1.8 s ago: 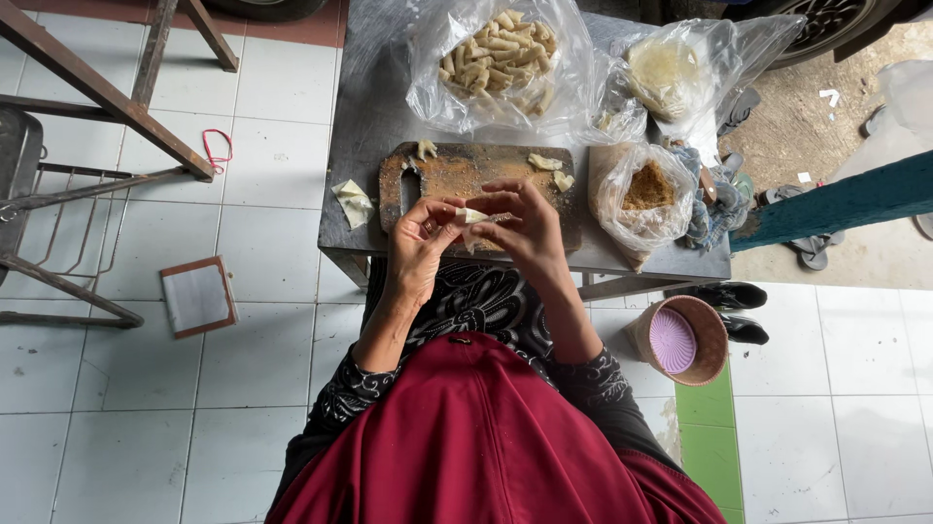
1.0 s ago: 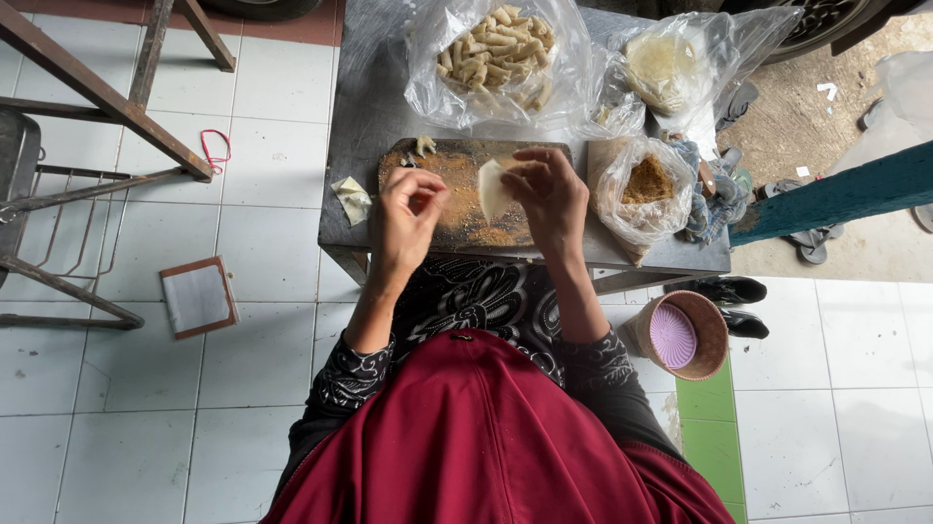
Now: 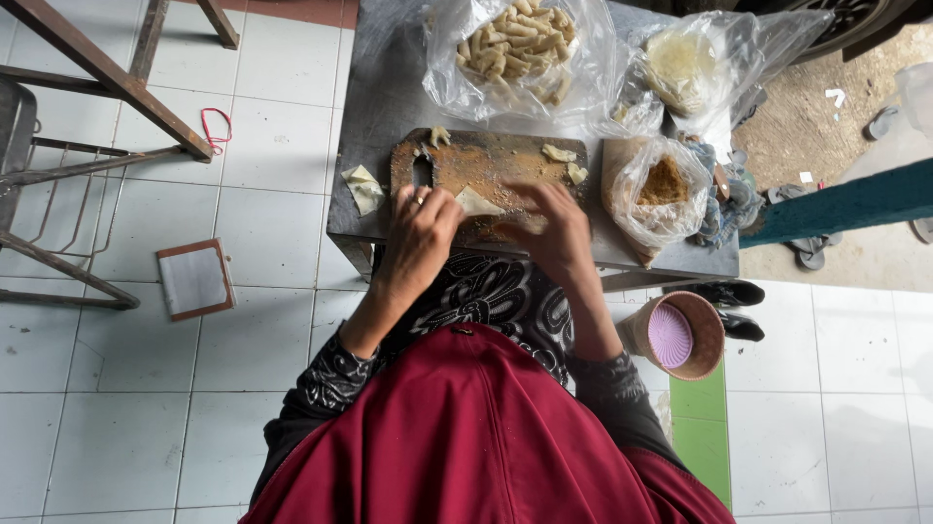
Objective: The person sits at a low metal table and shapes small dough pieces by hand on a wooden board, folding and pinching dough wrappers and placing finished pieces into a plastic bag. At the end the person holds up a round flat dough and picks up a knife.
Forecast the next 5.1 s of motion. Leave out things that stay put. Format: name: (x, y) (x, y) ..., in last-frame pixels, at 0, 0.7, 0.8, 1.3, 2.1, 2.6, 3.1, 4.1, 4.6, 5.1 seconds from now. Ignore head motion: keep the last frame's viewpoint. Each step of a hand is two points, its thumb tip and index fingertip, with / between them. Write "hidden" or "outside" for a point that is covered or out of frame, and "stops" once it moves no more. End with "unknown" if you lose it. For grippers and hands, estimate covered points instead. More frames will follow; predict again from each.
small pale dough wrapper: (478, 202) (546, 172) (464, 199) (490, 157) (473, 202) (465, 201) (461, 200) (465, 202) (473, 200) (476, 194)
left hand: (459, 210)/(454, 206) (346, 212)/(343, 204) (370, 205)/(366, 198) (397, 204)/(395, 193) (499, 243)/(473, 214) (497, 245)/(470, 214) (497, 244)/(474, 218) (447, 210)/(428, 206) (445, 207)/(438, 210) (462, 203)/(457, 205)
right hand: (499, 219)/(506, 183) (531, 178)/(544, 158) (482, 192)/(490, 171) (520, 170)/(511, 162) (505, 148)/(456, 149) (503, 203)/(473, 178) (647, 167)/(661, 155) (503, 196)/(522, 189) (497, 196)/(505, 182) (498, 201)/(514, 175)

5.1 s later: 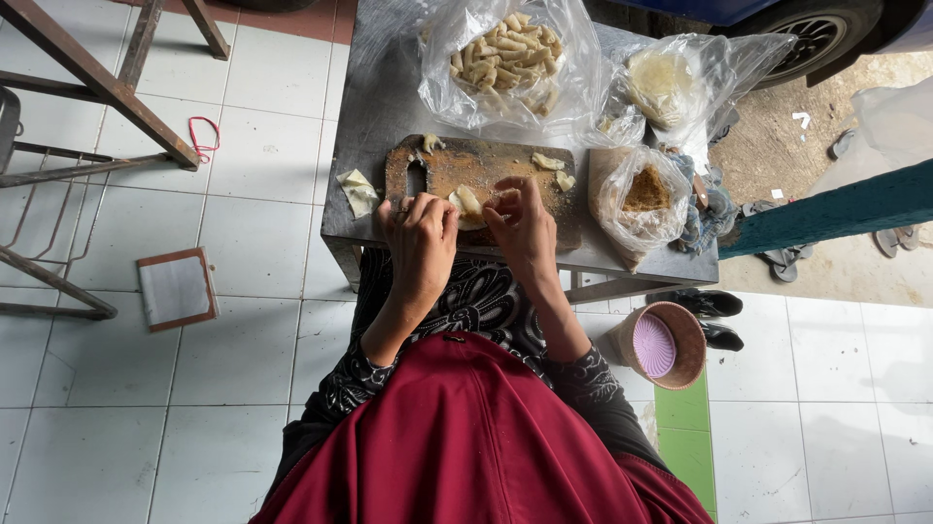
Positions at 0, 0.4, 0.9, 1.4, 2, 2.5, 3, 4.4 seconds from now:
right hand: (488, 210)/(503, 184) (484, 213)/(499, 188) (473, 212)/(483, 191) (482, 228)/(496, 209) (471, 232)/(475, 211) (463, 210)/(466, 200) (462, 221)/(461, 209) (464, 216)/(470, 202)

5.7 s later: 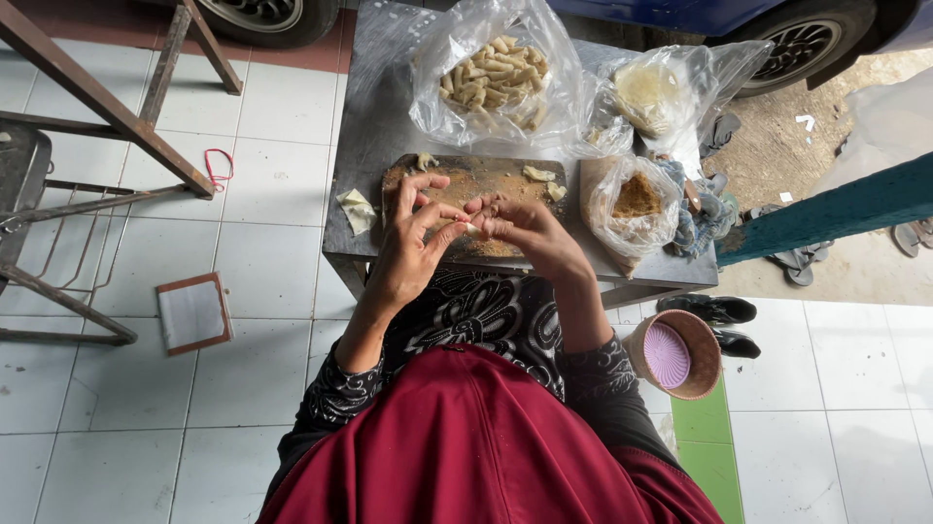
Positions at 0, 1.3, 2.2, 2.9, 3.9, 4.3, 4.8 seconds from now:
blue-grey cloth rag: (704, 211) (704, 211) (667, 216) (676, 247) (513, 115) (511, 102) (552, 121)
left hand: (466, 228)/(463, 218) (565, 202)/(547, 196) (633, 226)/(637, 205) (661, 208)/(654, 205) (500, 115)/(500, 98) (502, 86)/(508, 85) (565, 116)/(555, 86)
right hand: (482, 236)/(475, 224) (622, 221)/(634, 203) (651, 195)/(661, 157) (671, 204)/(663, 166) (495, 182)/(494, 156) (523, 191)/(524, 178) (515, 182)/(501, 138)

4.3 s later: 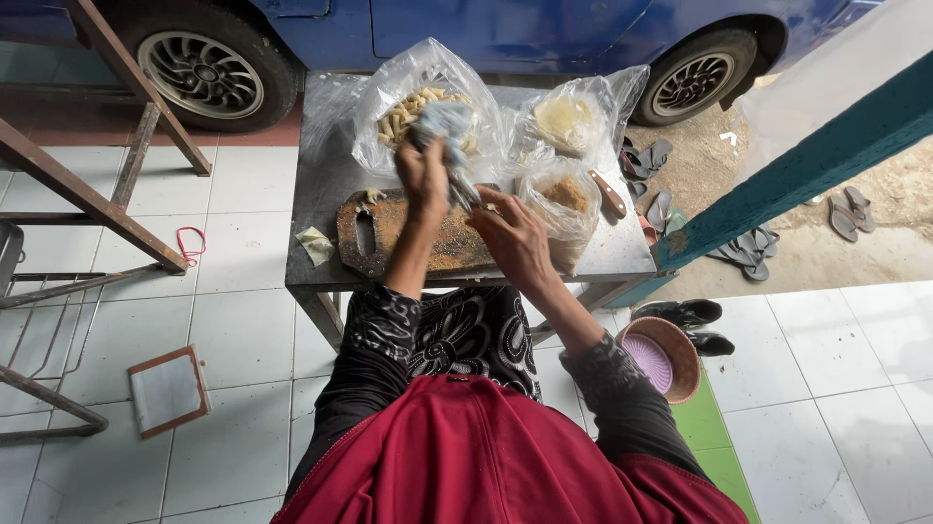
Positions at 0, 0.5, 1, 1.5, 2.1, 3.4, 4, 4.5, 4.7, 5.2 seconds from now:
blue-grey cloth rag: (446, 138) (482, 149) (446, 158) (481, 142) (445, 185) (510, 188) (620, 227) (612, 243) stops
knife with wooden handle: (601, 186) (601, 186) (601, 186) (601, 186) (601, 186) (601, 186) (601, 186) (601, 186) (594, 184) (586, 168)
left hand: (441, 130)/(446, 129) (499, 148)/(487, 124) (420, 115)/(439, 127) (432, 171)/(481, 162) (440, 206)/(438, 209) (437, 196)/(469, 187) (551, 193)/(538, 184) (506, 204)/(490, 176) (449, 248)/(440, 228) (451, 248)/(447, 231)
right hand: (472, 217)/(471, 205) (465, 210)/(445, 172) (506, 199)/(487, 177) (471, 140)/(464, 139) (428, 216)/(410, 178) (510, 220)/(529, 182) (622, 249)/(657, 217) (596, 206)/(602, 186) (581, 196)/(593, 175) (595, 212)/(610, 160)

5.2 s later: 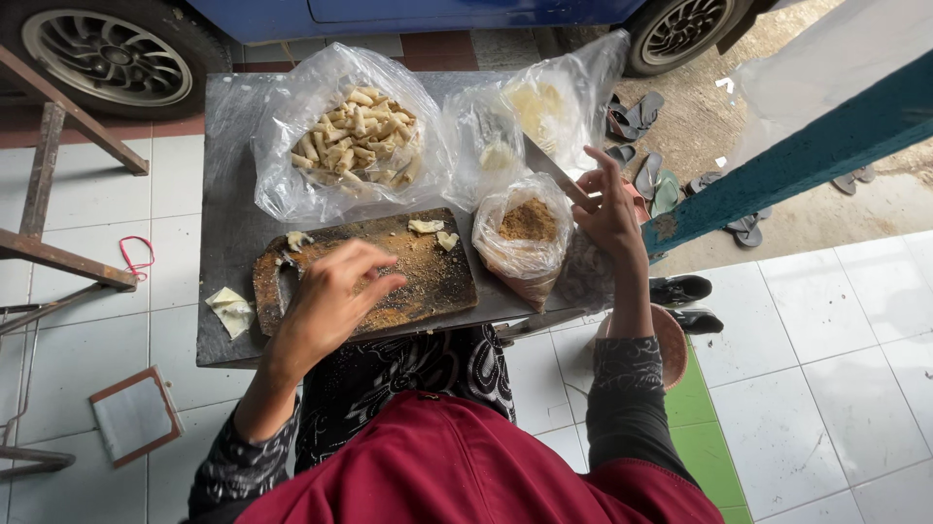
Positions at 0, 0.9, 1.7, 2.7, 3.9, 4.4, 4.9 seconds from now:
knife with wooden handle: (555, 173) (665, 129) (715, 172) (621, 189) (604, 234) stops
flat pale dough wrapper: hidden hidden hidden hidden (488, 124) (522, 163) (548, 140)
left hand: (402, 283)/(398, 261) (474, 157)/(482, 164) (494, 151)/(499, 156) (479, 116)/(485, 124) (475, 113)/(485, 107) (505, 164)/(512, 159) (477, 116)/(493, 114)
right hand: (573, 206)/(587, 148) (607, 181)/(617, 157) (643, 230)/(656, 201) (622, 256)/(638, 229) (599, 220)/(620, 174) (521, 182)/(532, 136) (558, 141)/(558, 118)

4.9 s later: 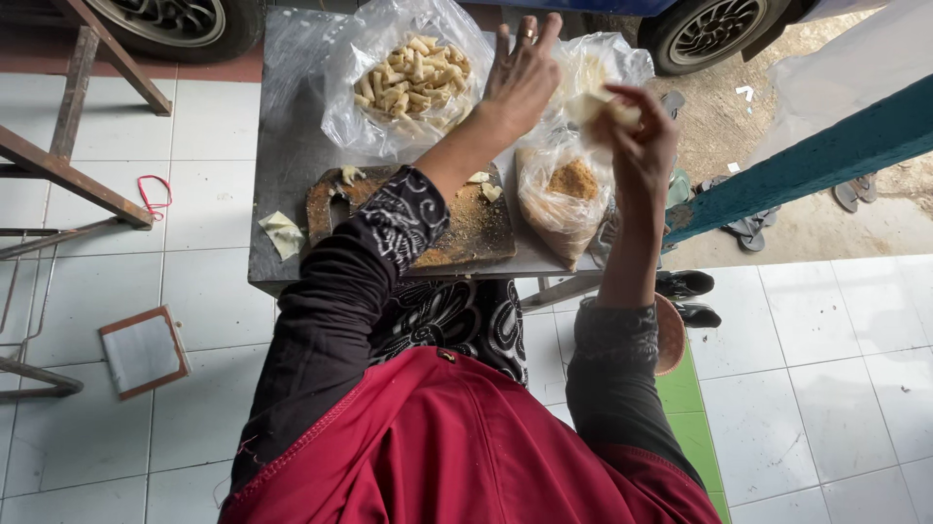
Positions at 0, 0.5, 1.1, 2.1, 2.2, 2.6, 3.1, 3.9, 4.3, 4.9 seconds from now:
clear plastic bag of dough wrappers: (595, 73) (573, 85) stops
flat pale dough wrapper: (590, 111) (427, 220) (495, 201) (508, 210) (457, 242) (462, 250) (422, 215) (403, 215) (311, 216) (394, 235)
left hand: (518, 85)/(533, 85) (416, 136)/(415, 112) (353, 299)/(339, 284) (390, 266)/(373, 233) (412, 269)/(389, 233) (409, 278)/(397, 257) (415, 257)/(401, 241) (380, 212)/(380, 205) (316, 222)/(297, 201) (391, 245)/(385, 208)
right hand: (600, 112)/(603, 89) (429, 212)/(434, 207) (489, 193)/(490, 193) (513, 218)/(514, 215) (478, 229)/(475, 226) (477, 232)/(476, 229) (439, 198)/(436, 193) (426, 208)/(424, 183) (406, 193)/(389, 169) (415, 233)/(404, 211)

